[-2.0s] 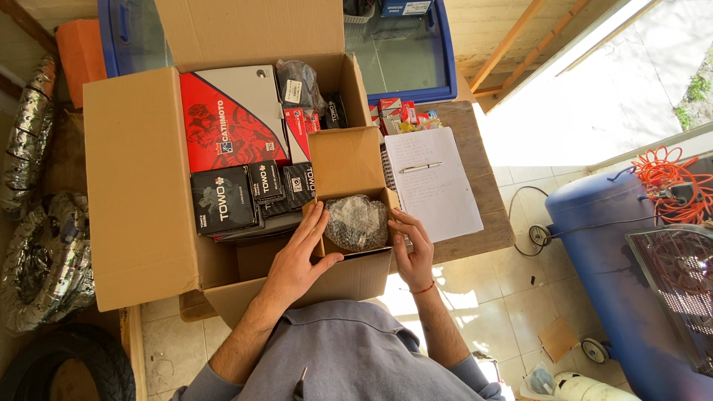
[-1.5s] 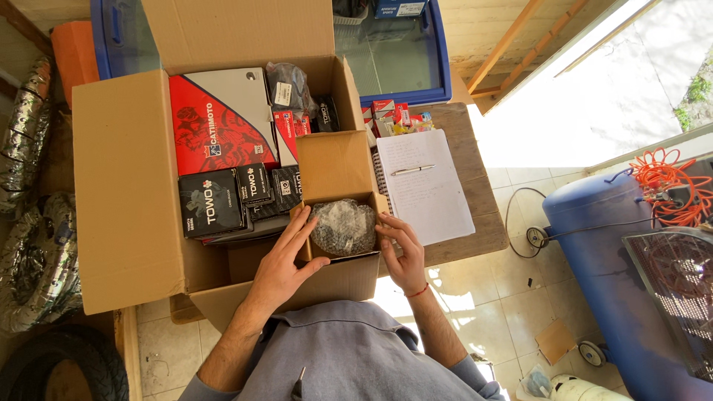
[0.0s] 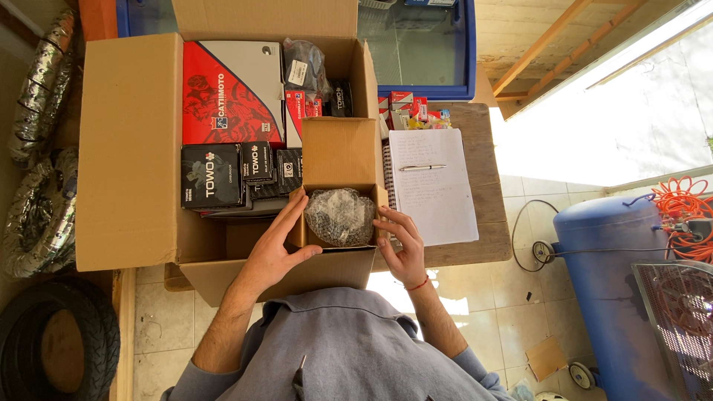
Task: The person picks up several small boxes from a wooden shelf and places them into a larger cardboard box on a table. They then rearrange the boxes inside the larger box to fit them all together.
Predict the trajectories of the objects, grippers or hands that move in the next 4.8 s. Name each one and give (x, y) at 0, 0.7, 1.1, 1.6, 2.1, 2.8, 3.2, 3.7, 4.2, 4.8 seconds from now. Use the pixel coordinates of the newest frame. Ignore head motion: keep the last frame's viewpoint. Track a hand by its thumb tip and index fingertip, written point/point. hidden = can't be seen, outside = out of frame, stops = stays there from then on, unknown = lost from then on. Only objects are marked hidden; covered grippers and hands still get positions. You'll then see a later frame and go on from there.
right hand: (378, 237)/(372, 223) (380, 236)/(371, 221) (382, 240)/(373, 222) (397, 237)/(398, 212) (399, 238)/(403, 209) (367, 254)/(358, 226) (363, 251)/(358, 227) (361, 250)/(358, 228) (362, 249)/(358, 227) (367, 246)/(358, 227)

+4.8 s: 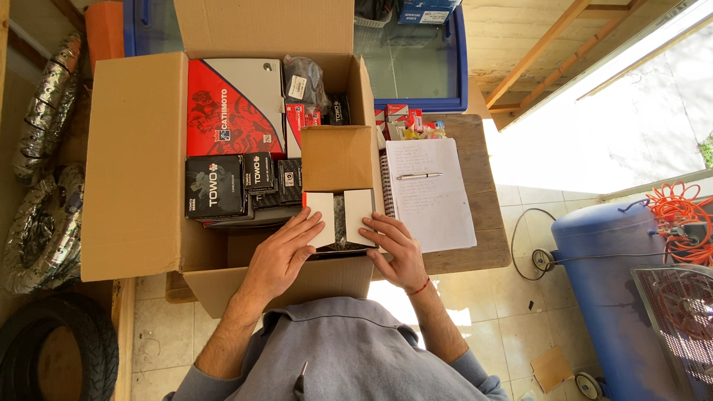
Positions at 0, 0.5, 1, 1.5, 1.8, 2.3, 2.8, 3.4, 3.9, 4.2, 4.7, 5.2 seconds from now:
left hand: (317, 250)/(326, 224) (314, 249)/(324, 225) (315, 252)/(325, 225) (277, 227)/(278, 197) (311, 244)/(316, 227) (314, 248)/(318, 240) (318, 242)/(318, 237) (315, 250)/(315, 247) (319, 253)/(319, 248) (321, 252)/(319, 249) (320, 258)/(322, 252) (313, 254)/(315, 245)
right hand: (367, 250)/(358, 231) (392, 183)/(381, 166) (393, 152)/(379, 136) (374, 218)/(374, 199) (368, 241)/(368, 227) (371, 243)/(368, 234) (372, 244)/(367, 235) (372, 246)/(367, 236) (371, 247)/(370, 239) (370, 250)/(369, 242) (349, 261)/(355, 225) (346, 268)/(322, 198)

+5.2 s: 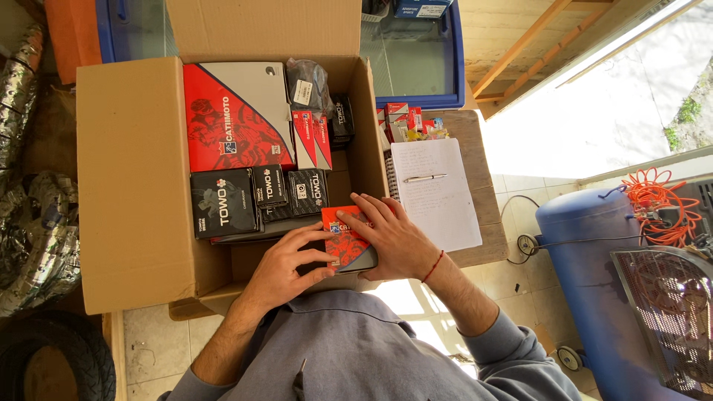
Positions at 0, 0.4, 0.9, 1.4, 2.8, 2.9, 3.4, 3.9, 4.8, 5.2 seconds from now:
small red and grey Catiimoto box: (359, 236) (356, 234) (347, 221) (347, 221) (352, 145) (351, 147) (352, 167) (353, 171) (355, 211) (348, 207)
left hand: (335, 273)/(336, 263) (325, 257)/(326, 231) (344, 259)/(324, 220) (367, 261)/(296, 204) (344, 149)/(317, 127) (343, 151)/(317, 128) (346, 169)/(319, 145) (346, 174)/(322, 150) (334, 220)/(315, 201) (324, 231)/(310, 213)
right hand: (365, 281)/(338, 214) (352, 279)/(334, 209) (333, 235)/(346, 189) (374, 221)/(371, 206) (369, 156)/(378, 142) (368, 157)/(377, 143) (366, 177)/(374, 162) (366, 181)/(375, 168) (368, 213)/(375, 189) (336, 245)/(358, 189)

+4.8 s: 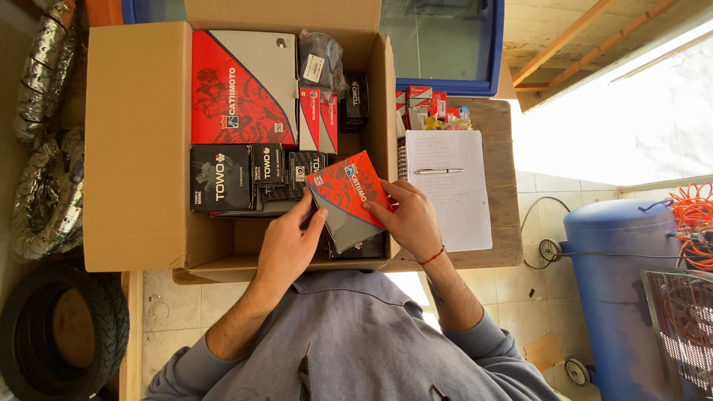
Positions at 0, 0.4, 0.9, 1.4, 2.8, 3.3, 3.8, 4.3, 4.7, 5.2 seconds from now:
small red and grey Catiimoto box: (351, 202) (345, 197) (344, 200) (280, 222) (290, 232) (288, 232) (290, 232) stops
left hand: (325, 210)/(311, 187) (316, 220)/(306, 198) (275, 205)/(280, 183) (252, 232)/(248, 180) (257, 222)/(250, 220) (266, 213)/(254, 222) (278, 222)/(271, 223) (278, 221)/(271, 224) (278, 214)/(270, 230) (278, 207)/(278, 224)
right hand: (365, 205)/(377, 180) (327, 235)/(357, 179) (334, 245)/(356, 180) (303, 265)/(284, 193) (314, 269)/(278, 211) (315, 269)/(276, 211) (306, 274)/(287, 201) (336, 224)/(333, 186) (328, 225)/(323, 196) (326, 221)/(322, 195)

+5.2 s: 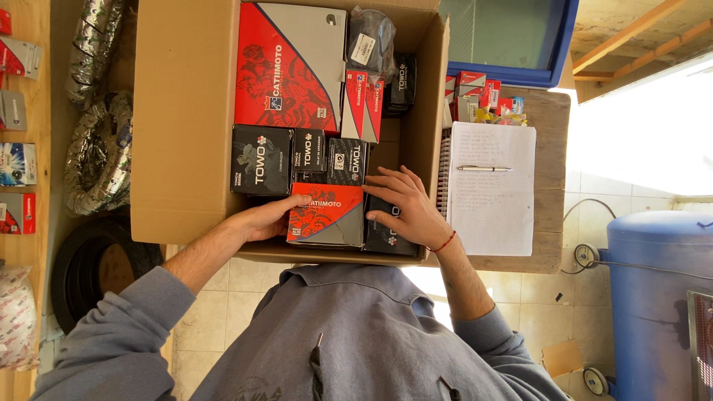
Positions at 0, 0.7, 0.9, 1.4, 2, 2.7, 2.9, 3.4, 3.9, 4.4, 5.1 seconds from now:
left hand: (314, 195)/(312, 209) (315, 203)/(311, 205) (310, 185)/(316, 203) (312, 187)/(317, 211) (324, 214)/(317, 206) (323, 214)/(320, 214) (323, 214)/(316, 213) (336, 201)/(312, 209) (336, 187)/(317, 201) stops
right hand: (364, 215)/(361, 188) (350, 252)/(350, 205) (342, 265)/(340, 206) (348, 256)/(341, 205) (352, 242)/(344, 219) (378, 200)/(374, 188) (377, 201)/(373, 191) (382, 207)/(377, 197) (381, 206)/(376, 196) (384, 206)/(378, 197) (388, 201)/(382, 191)

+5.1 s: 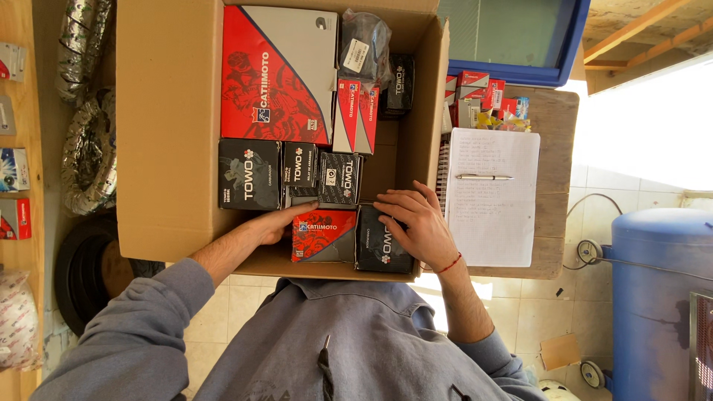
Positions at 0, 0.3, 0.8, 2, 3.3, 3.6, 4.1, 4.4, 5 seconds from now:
left hand: (324, 201)/(314, 210) (324, 200)/(311, 210) (326, 222)/(305, 223) (329, 238)/(356, 235) (325, 229)/(300, 224) (329, 212)/(302, 216) (334, 207)/(312, 217) (333, 208)/(312, 215) (330, 211)/(305, 213)
right hand: (380, 217)/(375, 206) (376, 217)/(370, 208) (376, 223)/(370, 213) (374, 239)/(369, 215) (374, 235)/(370, 215) (374, 234)/(371, 214) (377, 231)/(371, 213) stops

